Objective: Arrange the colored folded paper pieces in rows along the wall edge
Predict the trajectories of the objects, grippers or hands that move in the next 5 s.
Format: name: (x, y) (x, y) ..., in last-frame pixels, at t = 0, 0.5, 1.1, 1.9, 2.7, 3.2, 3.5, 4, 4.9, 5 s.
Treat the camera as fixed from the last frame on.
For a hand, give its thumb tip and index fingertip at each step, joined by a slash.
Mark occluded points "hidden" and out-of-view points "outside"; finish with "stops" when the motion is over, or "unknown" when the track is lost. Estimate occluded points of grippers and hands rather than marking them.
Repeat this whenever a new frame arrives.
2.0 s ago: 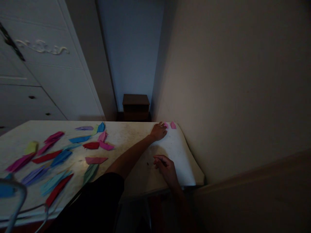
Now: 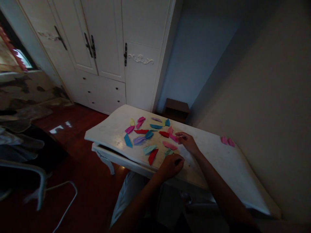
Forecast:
pink folded paper piece: (170, 130) (169, 129) (170, 130) (170, 130) (170, 130) (172, 128) (174, 134) (170, 139) (212, 138) (212, 137)
left hand: (182, 162)/(186, 163) (181, 161)/(184, 161) (181, 160)/(184, 161) (181, 157)/(183, 158) (183, 156)/(184, 157) (184, 157)/(184, 157) (176, 147)/(178, 148) (170, 142)/(171, 146) (182, 152)/(179, 151) (181, 152)/(178, 151)
right hand: (177, 136)/(175, 135) (165, 137)/(162, 130) (162, 139)/(162, 132) (170, 134)/(169, 130) (170, 133)/(170, 124) (175, 125)/(175, 126) (181, 133)/(179, 131) (177, 137)/(171, 130) (211, 131)/(212, 133) (214, 132)/(214, 133)

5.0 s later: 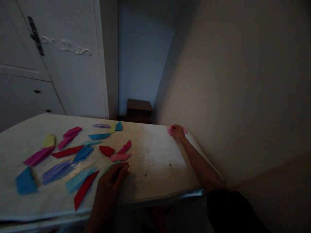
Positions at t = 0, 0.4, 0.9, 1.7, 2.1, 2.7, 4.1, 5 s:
lavender folded paper piece: (58, 172) (58, 172) (58, 172) (58, 172) (58, 172) (58, 172) (49, 170) hidden
left hand: (128, 168)/(128, 165) (128, 170)/(128, 168) (129, 171)/(128, 169) (129, 172)/(130, 170) (129, 173)/(132, 171) (120, 189)/(125, 187) (50, 177)/(41, 166) (75, 163)/(75, 153)
right hand: (170, 126)/(170, 127) (169, 137)/(168, 134) (167, 133)/(171, 130) (174, 134)/(176, 130) (174, 133)/(175, 130) (144, 163)/(153, 167) (142, 171)/(151, 172) (142, 171)/(151, 172)

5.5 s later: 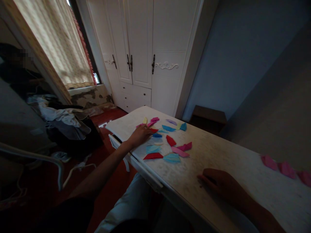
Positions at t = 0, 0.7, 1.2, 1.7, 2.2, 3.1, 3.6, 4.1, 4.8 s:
light blue folded paper piece: (153, 149) (153, 149) (153, 149) (154, 147) (154, 142) (239, 144) (258, 155) (252, 153) (255, 155)
blue folded paper piece: (157, 136) (152, 135) (149, 140) stops
left hand: (152, 134)/(155, 134) (147, 136)/(147, 134) (145, 135)/(144, 134) (153, 151)/(155, 144) (154, 147)/(153, 136) (238, 143)/(234, 145) (255, 152)/(253, 153) (250, 148)/(247, 149) (236, 152)/(236, 153)
right hand: (199, 175)/(208, 185) (200, 175)/(208, 185) (199, 175)/(209, 186) (199, 176)/(208, 186) (199, 175)/(207, 185) (202, 173)/(206, 178) (218, 159)/(218, 163) (217, 156)/(216, 159) (219, 158)/(218, 161)

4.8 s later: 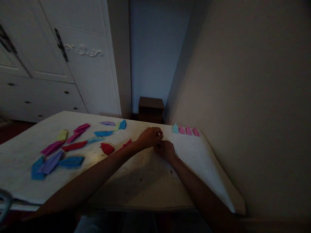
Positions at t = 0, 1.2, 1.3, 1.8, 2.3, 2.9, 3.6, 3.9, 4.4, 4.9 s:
pale teal folded paper piece: hidden (111, 168) (110, 171) (114, 163) (113, 161) (109, 167) (141, 143) (165, 129) (167, 128) (168, 128)
left hand: (161, 136)/(162, 137) (127, 198)/(126, 199) (127, 197)/(126, 198) (122, 190)/(124, 191) (114, 181)/(115, 169) (108, 176)/(111, 175) (116, 178)/(121, 172) (117, 179)/(123, 174) (122, 178)/(125, 174) (127, 170)/(128, 169)
right hand: (155, 145)/(155, 147) (107, 180)/(107, 171) (106, 181)/(106, 172) (110, 171)/(115, 162) (110, 171)/(117, 164) (112, 176)/(116, 169) (141, 143)/(145, 141) (167, 126)/(167, 128) (166, 131)/(166, 130) (163, 135)/(167, 132)

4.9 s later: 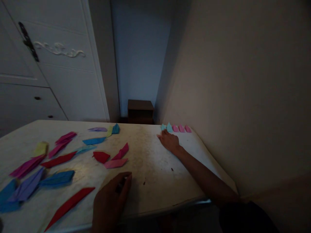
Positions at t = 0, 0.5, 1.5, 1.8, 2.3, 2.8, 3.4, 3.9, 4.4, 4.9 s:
left hand: (129, 177)/(129, 175) (135, 171)/(136, 170) (136, 172)/(136, 172) (136, 171)/(136, 172) (136, 172)/(136, 172) (136, 172)/(136, 172) (137, 172)/(137, 173) (135, 177)/(136, 179) (87, 196)/(95, 190) (17, 209)/(20, 198)
right hand: (159, 136)/(163, 133) (158, 135)/(163, 131) (163, 133)/(166, 134) (165, 132)/(168, 133) (166, 132)/(169, 133) (160, 136)/(161, 134) (157, 136)/(157, 139) (145, 148)/(153, 156) (141, 160)/(152, 167) (140, 166)/(151, 170)

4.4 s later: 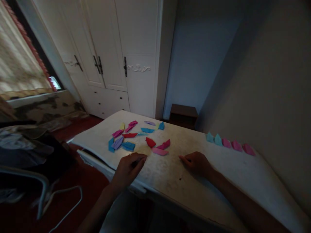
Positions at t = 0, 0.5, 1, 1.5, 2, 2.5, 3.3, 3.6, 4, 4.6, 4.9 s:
left hand: (145, 159)/(148, 159) (117, 149)/(117, 146) (118, 149)/(116, 142) (112, 146)/(108, 139) (115, 149)/(112, 144) (121, 148)/(118, 144) (116, 136)/(115, 134) (115, 135)/(114, 134) (114, 134)/(113, 133) (116, 136)/(113, 134) (123, 139)/(118, 138)

